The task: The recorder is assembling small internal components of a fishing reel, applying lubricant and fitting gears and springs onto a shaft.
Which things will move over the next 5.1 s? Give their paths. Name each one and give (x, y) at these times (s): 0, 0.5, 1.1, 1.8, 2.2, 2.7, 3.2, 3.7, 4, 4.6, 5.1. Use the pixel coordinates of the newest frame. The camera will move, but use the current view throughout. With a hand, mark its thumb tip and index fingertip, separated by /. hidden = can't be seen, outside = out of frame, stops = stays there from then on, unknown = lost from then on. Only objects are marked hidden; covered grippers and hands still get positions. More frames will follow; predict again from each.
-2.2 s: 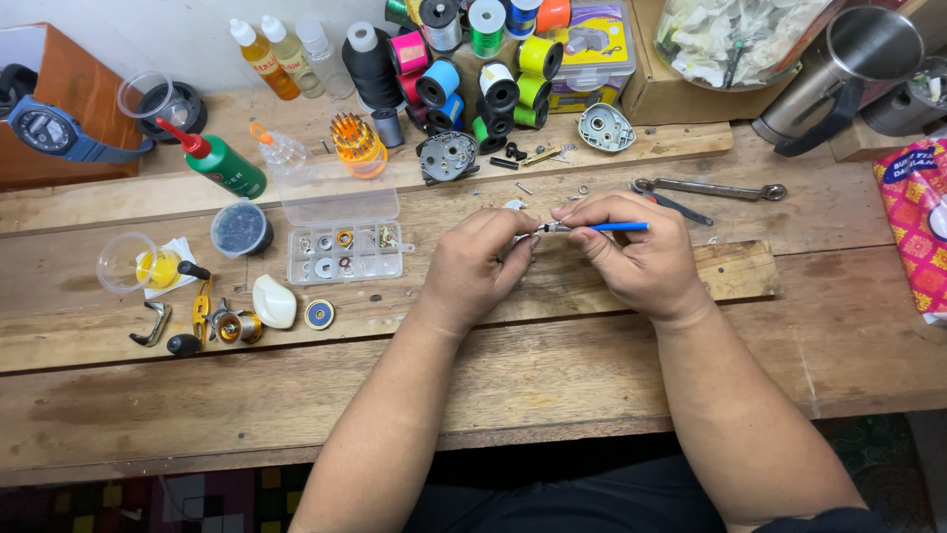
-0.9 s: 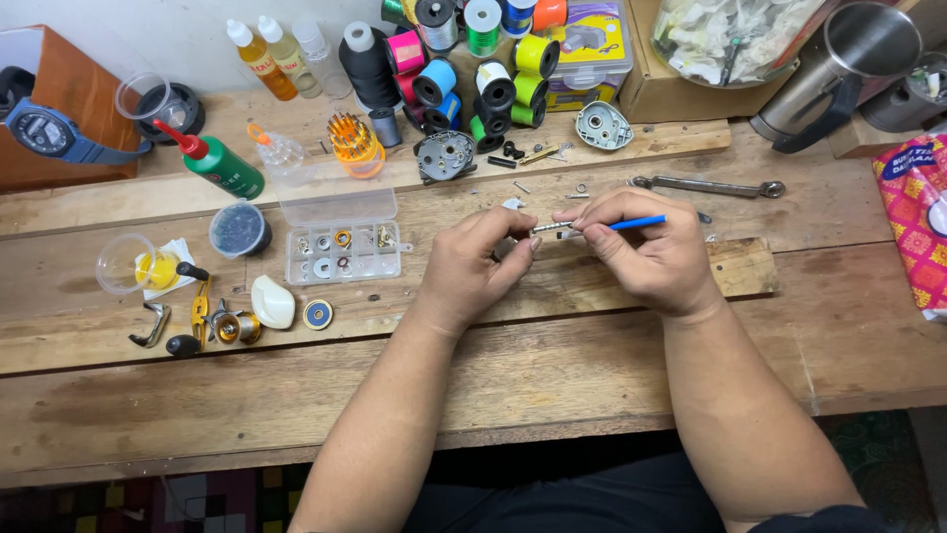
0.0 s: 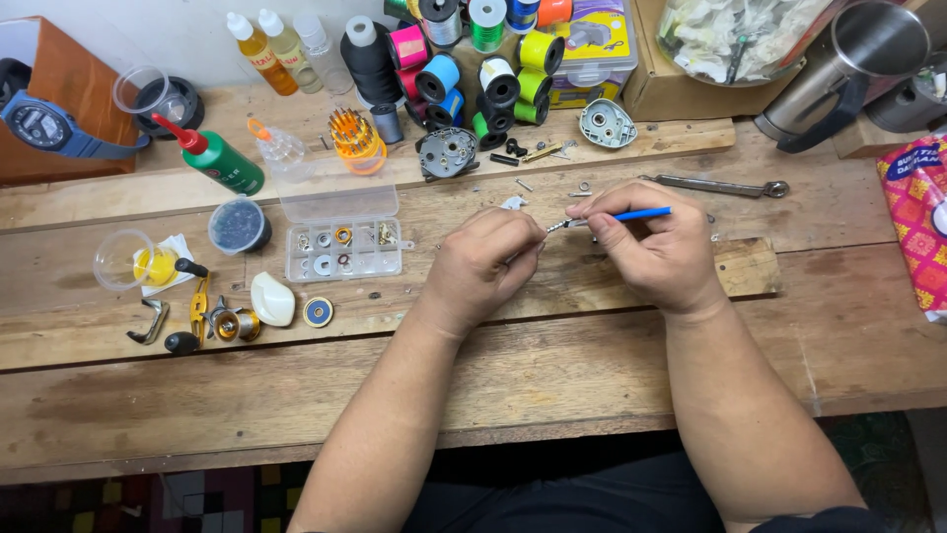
small blue-handled brush: (618, 218) (622, 218) (617, 223) (613, 222) (602, 229) (617, 216) (605, 220) (590, 231) (585, 238) (587, 235) (597, 223)
grooved metal worm shaft: (558, 227) (559, 228) (555, 230) (561, 231) (556, 231) (562, 229) (558, 231) (546, 243) (547, 244) (547, 247) (556, 242)
right hand: (585, 210)/(587, 224) (590, 208)/(588, 220) (584, 211)/(583, 225) (585, 211)/(584, 224) (575, 218)/(572, 230) (592, 203)/(589, 216) (580, 215)/(573, 222) (563, 226)/(560, 236) (556, 234)/(556, 243) (561, 228)/(557, 241) (572, 218)/(564, 228)

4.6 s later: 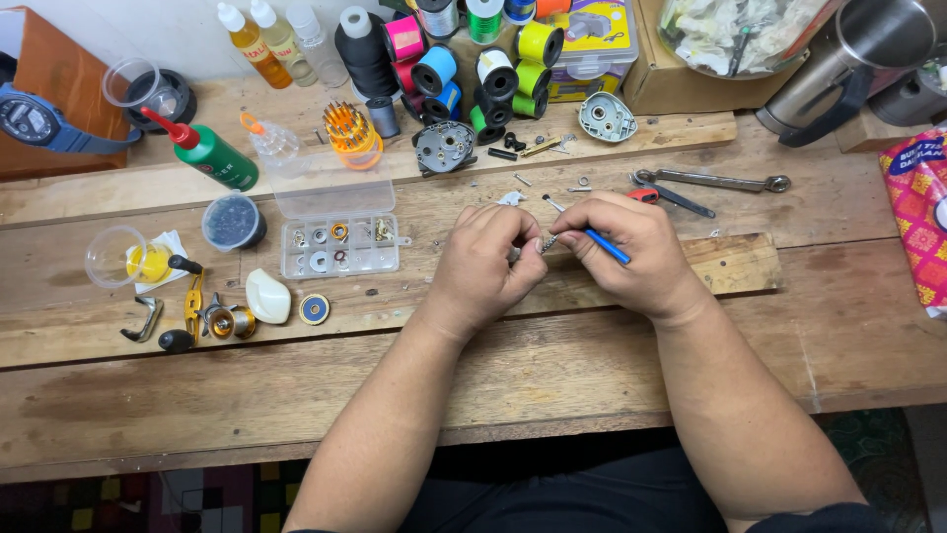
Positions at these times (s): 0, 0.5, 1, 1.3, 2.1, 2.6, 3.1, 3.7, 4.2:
grooved metal worm shaft: (546, 241) (555, 237) (548, 226) (542, 227) (532, 218) stops
left hand: (543, 238)/(531, 242) (539, 235)/(534, 229) (544, 237)/(540, 223) (539, 236)/(537, 223) (526, 224)/(523, 217) (524, 224)/(522, 217) (519, 221)/(516, 219) (525, 224)/(519, 221) (527, 223)/(519, 222)
right hand: (559, 223)/(556, 236) (571, 213)/(563, 223) (570, 210)/(564, 218) (570, 210)/(563, 219) (567, 224)/(566, 220) (572, 222)/(569, 216) (572, 225)/(570, 220) (567, 222)/(561, 227) (568, 221)/(559, 220)

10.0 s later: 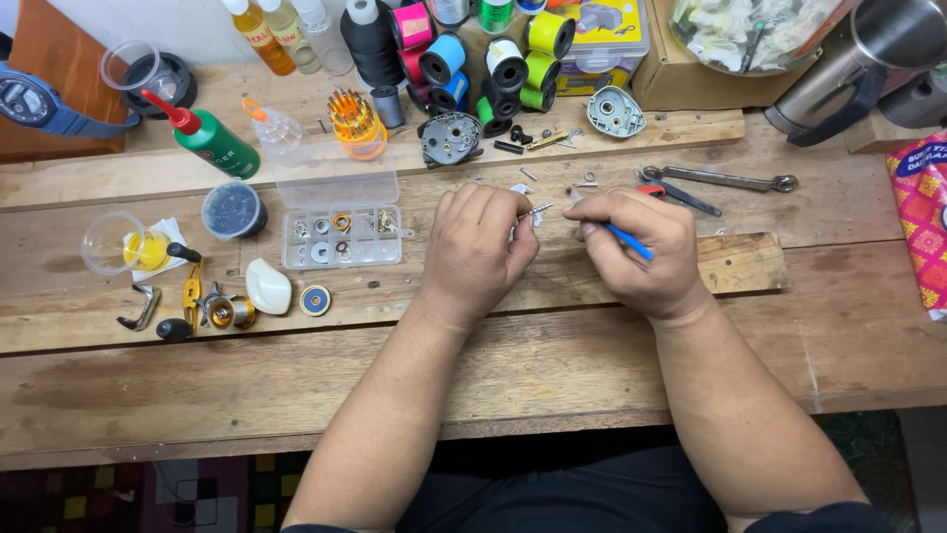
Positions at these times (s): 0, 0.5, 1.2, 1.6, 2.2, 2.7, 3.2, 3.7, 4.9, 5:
small blue-handled brush: (610, 227) (586, 215) (595, 204) (615, 197) (599, 196) (617, 192) (619, 194) (618, 195) (630, 214) (624, 217)
grooved metal worm shaft: (534, 210) (540, 223) (545, 219) (545, 219) (552, 220) (561, 212) (564, 212) (565, 213) (553, 200) (551, 201)
left hand: (529, 219)/(524, 214) (541, 228)/(534, 224) (537, 223)/(530, 223) (536, 220)/(530, 225) (542, 227)/(537, 223) (544, 228)/(539, 204) (540, 224)/(541, 209) (548, 229)/(542, 202) (538, 216)/(537, 208) (536, 216)/(536, 209)
right hand: (584, 218)/(568, 220) (553, 229)/(549, 211) (563, 210)/(565, 223) (576, 207)/(581, 210) (572, 209)/(567, 213) (585, 198)/(584, 202) (590, 197)/(588, 202) (591, 199)/(588, 204) (601, 206)/(594, 196) (598, 212)/(595, 203)

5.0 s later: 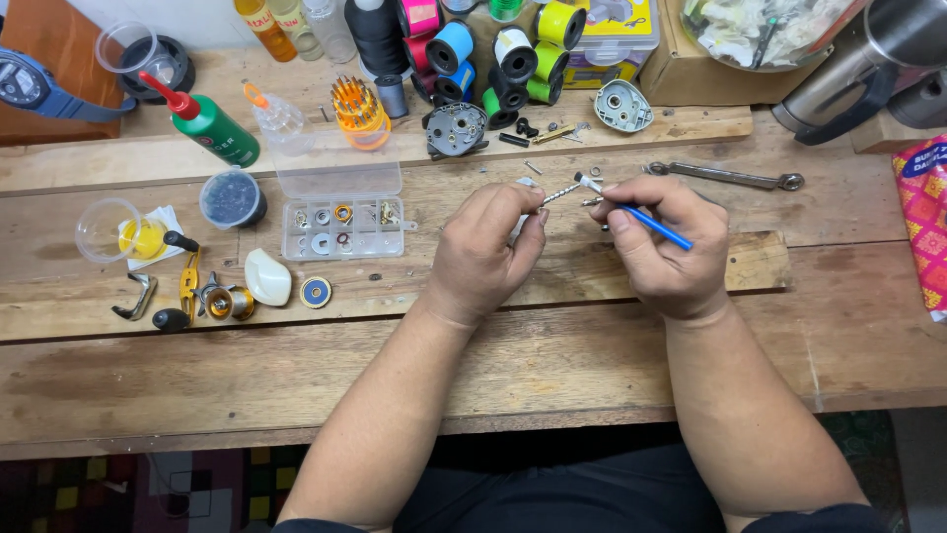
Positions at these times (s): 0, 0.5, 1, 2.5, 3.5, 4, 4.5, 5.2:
small blue-handled brush: (633, 212) (619, 231) (612, 227) (607, 226) (609, 229) (626, 215) (597, 234) (616, 223)
left hand: (543, 209)/(544, 203) (541, 214)/(546, 213) (539, 216)/(547, 224) (545, 221)/(541, 217) (546, 212)/(542, 197) (541, 209)/(539, 197) stops
right hand: (608, 206)/(604, 197) (594, 224)/(590, 224) (586, 217)/(583, 218) (591, 223)/(579, 220) (590, 222)/(578, 218) (602, 210)/(589, 204) (578, 226)/(565, 225) (597, 216)/(583, 212)

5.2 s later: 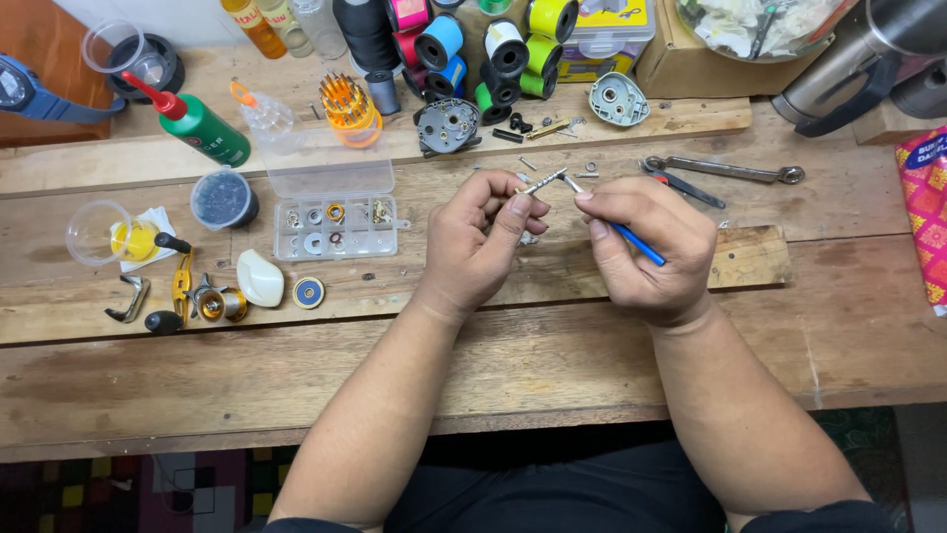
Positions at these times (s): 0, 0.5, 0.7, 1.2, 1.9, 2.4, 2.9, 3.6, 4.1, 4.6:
small blue-handled brush: (613, 221) (612, 217) (586, 235) (621, 217) (604, 224) (607, 223) (616, 223) (595, 241) (601, 233) (600, 234)
left hand: (525, 197)/(530, 196) (524, 195)/(532, 199) (522, 195)/(534, 201) (512, 189)/(528, 203) (521, 193)/(534, 209) (528, 198)/(535, 206) (538, 210)/(533, 201) stops
right hand: (594, 214)/(579, 209) (594, 212)/(579, 205) (570, 229)/(555, 225) (601, 208)/(593, 200) (583, 216)/(574, 211) (585, 219)/(575, 213) (593, 216)/(583, 210) (573, 233)/(564, 229) (579, 226)/(568, 222) (579, 225)/(568, 223)

